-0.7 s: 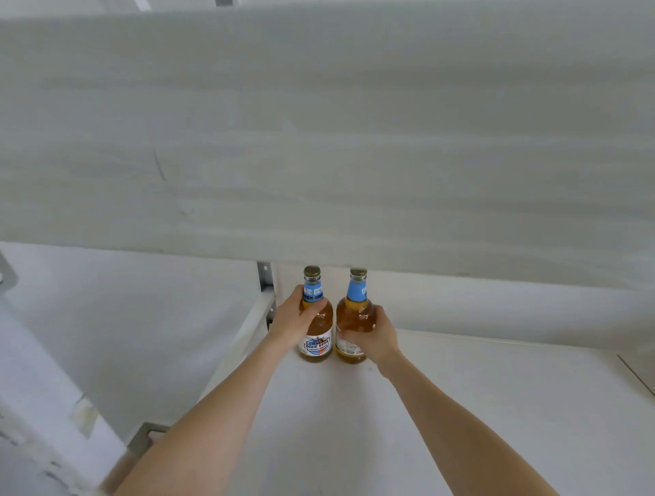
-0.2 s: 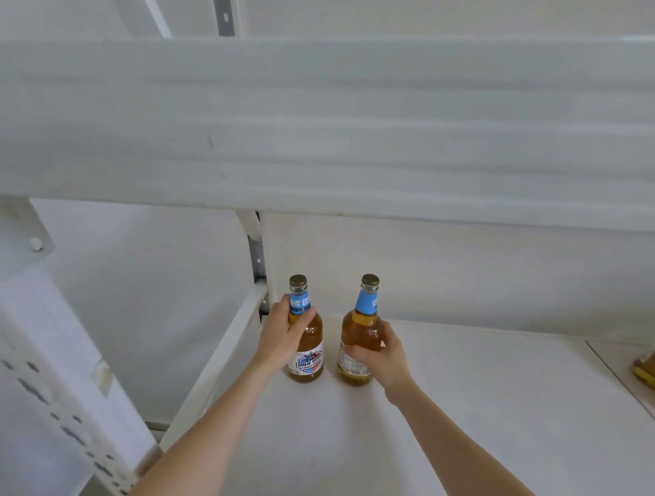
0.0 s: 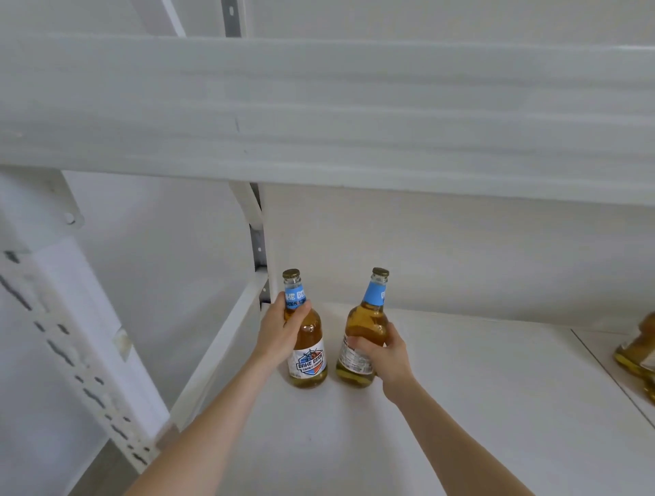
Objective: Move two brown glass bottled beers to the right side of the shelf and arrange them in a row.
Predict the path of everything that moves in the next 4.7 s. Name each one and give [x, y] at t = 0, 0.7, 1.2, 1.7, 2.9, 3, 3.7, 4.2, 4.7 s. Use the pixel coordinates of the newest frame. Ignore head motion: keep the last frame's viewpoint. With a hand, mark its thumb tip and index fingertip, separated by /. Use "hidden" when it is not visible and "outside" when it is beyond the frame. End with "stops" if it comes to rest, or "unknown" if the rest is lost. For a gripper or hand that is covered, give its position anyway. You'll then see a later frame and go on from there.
brown glass beer bottle with blue neck label: [304, 337] [341, 394] [444, 483] outside outside outside outside outside outside
brown glass beer bottle with blue neck label: [364, 335] [425, 392] [560, 484] outside outside outside outside outside outside
left hand: [309, 302]/[303, 291] [340, 340]/[335, 330] [447, 402]/[440, 397] [610, 438]/[580, 417] outside outside outside outside outside
right hand: [349, 342]/[365, 320] [411, 390]/[420, 372] [542, 483]/[544, 450] outside outside outside outside outside outside

